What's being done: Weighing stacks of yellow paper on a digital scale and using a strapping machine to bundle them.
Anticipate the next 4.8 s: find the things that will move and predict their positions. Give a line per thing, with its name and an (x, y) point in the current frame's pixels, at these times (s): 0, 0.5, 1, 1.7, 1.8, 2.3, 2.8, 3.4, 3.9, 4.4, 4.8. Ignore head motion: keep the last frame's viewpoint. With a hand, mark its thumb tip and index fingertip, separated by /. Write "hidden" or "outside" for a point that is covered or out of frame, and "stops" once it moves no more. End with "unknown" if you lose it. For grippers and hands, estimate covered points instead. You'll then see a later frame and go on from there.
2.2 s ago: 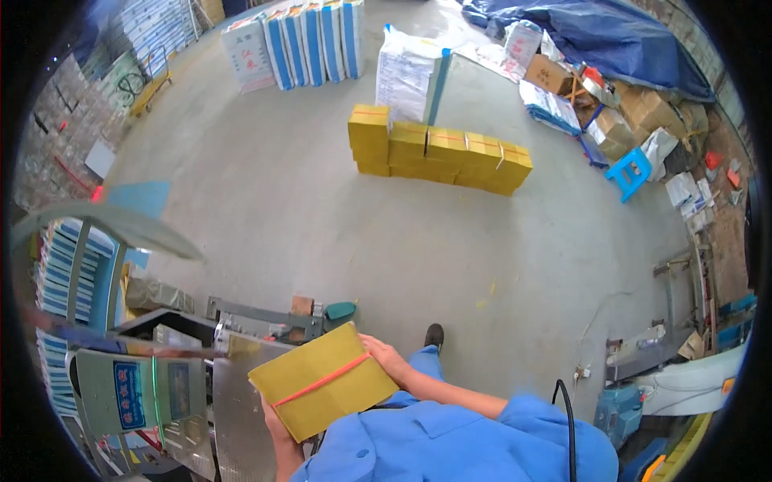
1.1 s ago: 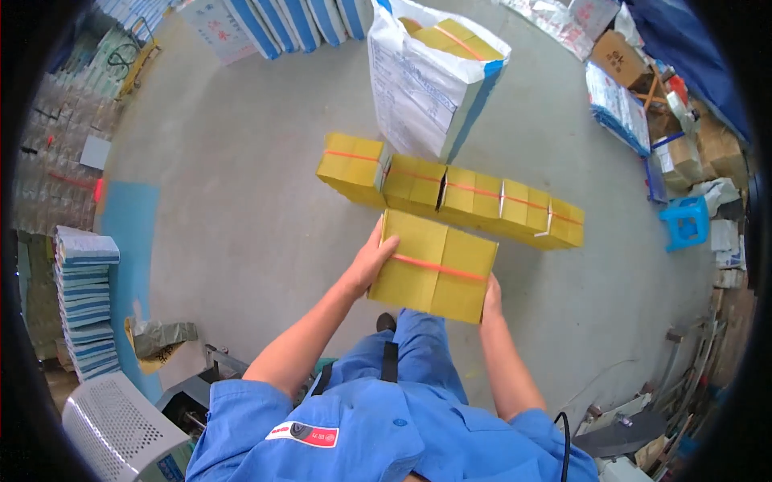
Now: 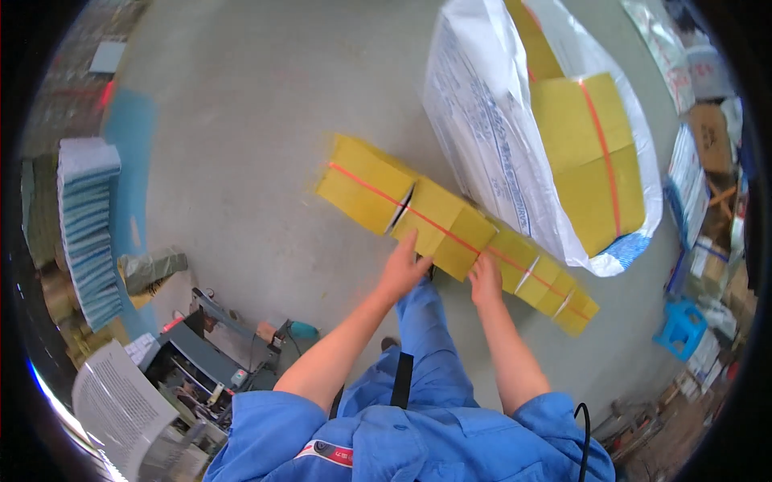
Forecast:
yellow paper bundle with red strap: (444, 229) (471, 160) stops
left hand: (428, 260)/(411, 228) (266, 451)/(259, 438) outside outside outside outside outside outside outside outside outside
right hand: (485, 254)/(480, 248) (293, 430)/(277, 404) outside outside outside outside outside outside outside outside outside

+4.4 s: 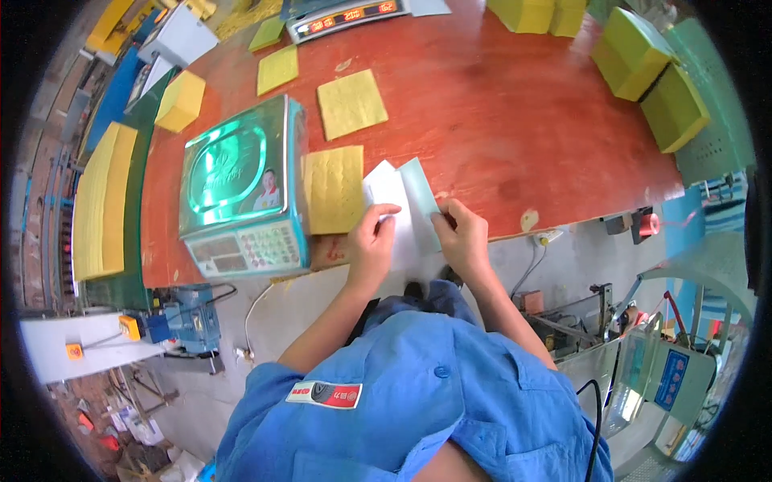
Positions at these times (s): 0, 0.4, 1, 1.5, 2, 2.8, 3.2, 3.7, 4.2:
stack of yellow paper: (674, 108) (674, 108) (674, 108) (674, 108) (674, 108) (674, 118) (675, 121) (657, 172) (630, 189)
white paper sheet: (393, 219) (555, 188) (692, 87) (688, 95) (694, 107) (680, 109) (682, 116) (679, 173) (658, 155)
white paper sheet: (420, 202) (554, 168) (613, 190) (609, 193) (619, 188) (657, 150) (656, 155) (607, 256) (599, 268)
left hand: (392, 224)/(398, 215) (506, 184)/(517, 174) (676, 66)/(668, 44) (671, 73)/(668, 71) (703, 102)/(706, 99) (689, 111)/(686, 106) (690, 119)/(690, 114) (662, 181)/(676, 191) (643, 153)/(639, 128)
right hand: (431, 218)/(435, 215) (561, 208)/(563, 208) (622, 210)/(632, 199) (618, 211)/(624, 198) (624, 211)/(625, 205) (667, 159)/(669, 154) (664, 162)/(664, 156) (618, 243)/(617, 236) (603, 265)/(609, 259)

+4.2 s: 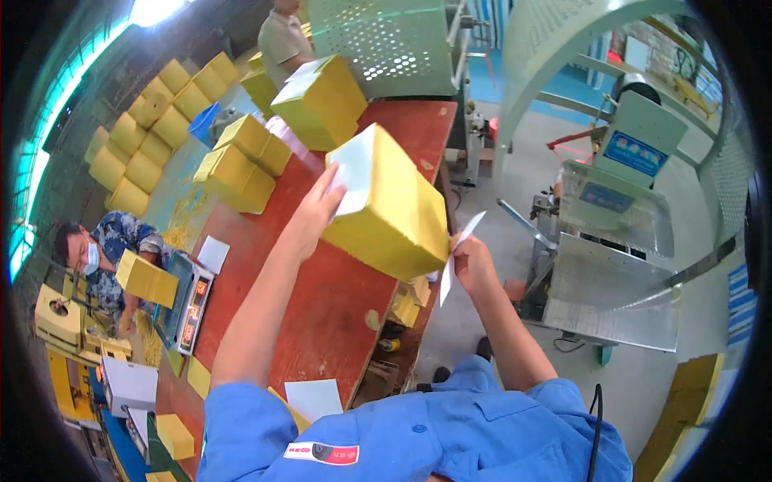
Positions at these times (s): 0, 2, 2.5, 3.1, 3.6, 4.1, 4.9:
stack of yellow paper: (384, 205) (613, 307) (618, 305) (618, 306) (635, 283) (639, 274) (656, 271)
left hand: (345, 189)/(338, 169) (601, 287)/(588, 282) (593, 287)/(583, 281) (595, 278)/(588, 284) (611, 313)/(609, 281) (620, 303)/(617, 283) (624, 302)/(621, 284)
right hand: (455, 248)/(453, 239) (648, 315)/(642, 308) (661, 305)/(652, 302) (655, 308)/(649, 303) (671, 286)/(668, 275) (674, 288)/(673, 284) (668, 274)/(676, 241)

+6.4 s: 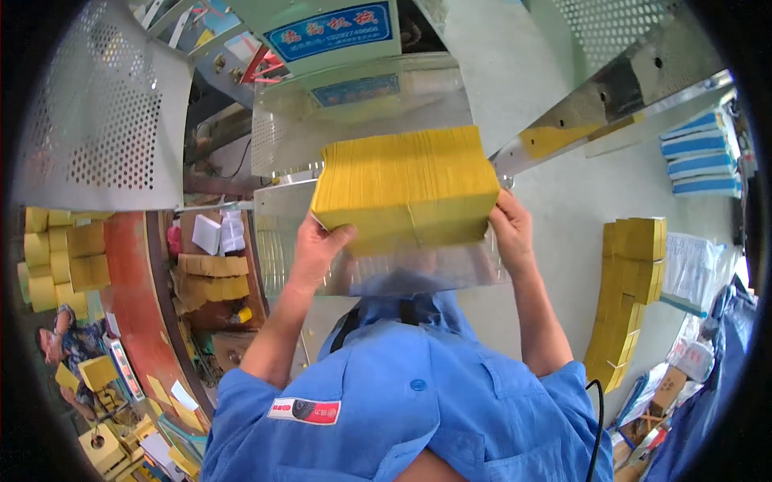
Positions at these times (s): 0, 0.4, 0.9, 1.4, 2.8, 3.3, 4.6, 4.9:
stack of yellow paper: (407, 190) (403, 236) (401, 236) (401, 236) (403, 165) (404, 161) (407, 157) (395, 172)
left hand: (352, 228)/(341, 198) (338, 230)/(338, 231) (317, 223)/(331, 224) (310, 218)/(321, 219) (331, 152)/(355, 145) (341, 156)/(353, 141) (351, 152)/(364, 148) (333, 178)/(347, 169)
right hand: (489, 204)/(479, 194) (475, 216)/(466, 215) (475, 214)/(467, 210) (475, 215)/(464, 211) (466, 149)/(456, 130) (469, 144)/(457, 133) (458, 146)/(448, 143) (452, 148)/(436, 146)

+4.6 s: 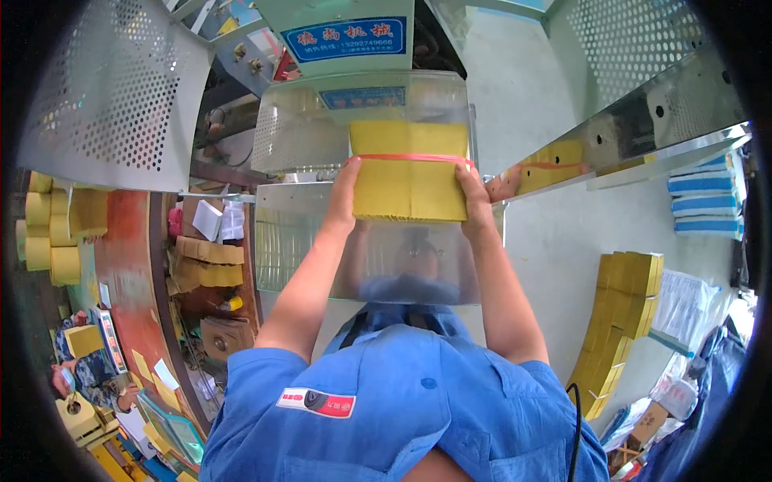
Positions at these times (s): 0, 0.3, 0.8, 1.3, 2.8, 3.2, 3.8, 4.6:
stack of yellow paper: (409, 171) (396, 184) (379, 232) (379, 237) (355, 262) (422, 269) (572, 369) (623, 377)
left hand: (356, 160)/(368, 157) (335, 183)/(350, 176) (314, 245)/(318, 241) (321, 245)/(317, 245) (347, 220)/(354, 219) (348, 262)/(359, 264) (604, 337)/(597, 338) (650, 361)/(639, 356)
right hand: (460, 165)/(452, 160) (454, 167)/(439, 162) (449, 216)/(441, 215) (447, 218)/(444, 222) (432, 245)/(426, 228) (488, 300)/(489, 280) (574, 387)/(574, 377) (613, 394)/(610, 387)

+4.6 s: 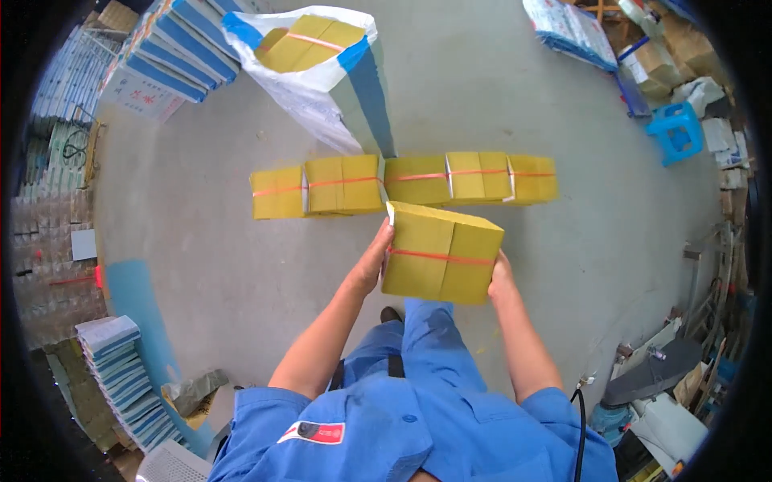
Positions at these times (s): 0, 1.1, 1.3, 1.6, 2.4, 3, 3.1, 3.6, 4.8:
stack of yellow paper: (442, 254) (418, 188) (415, 179) (423, 184) stops
white paper sheet: (390, 219) (374, 186) (376, 185) hidden hidden hidden hidden hidden hidden
left hand: (390, 228)/(398, 219) (404, 192)/(379, 189) (403, 210)/(380, 203) (404, 264)/(395, 257) outside outside outside outside (322, 481)/(303, 478)
right hand: (487, 239)/(475, 237) (455, 178)/(447, 183) (453, 177)/(448, 181) (447, 210)/(443, 215) outside outside outside (332, 480)/(331, 479) (322, 427)/(320, 418)

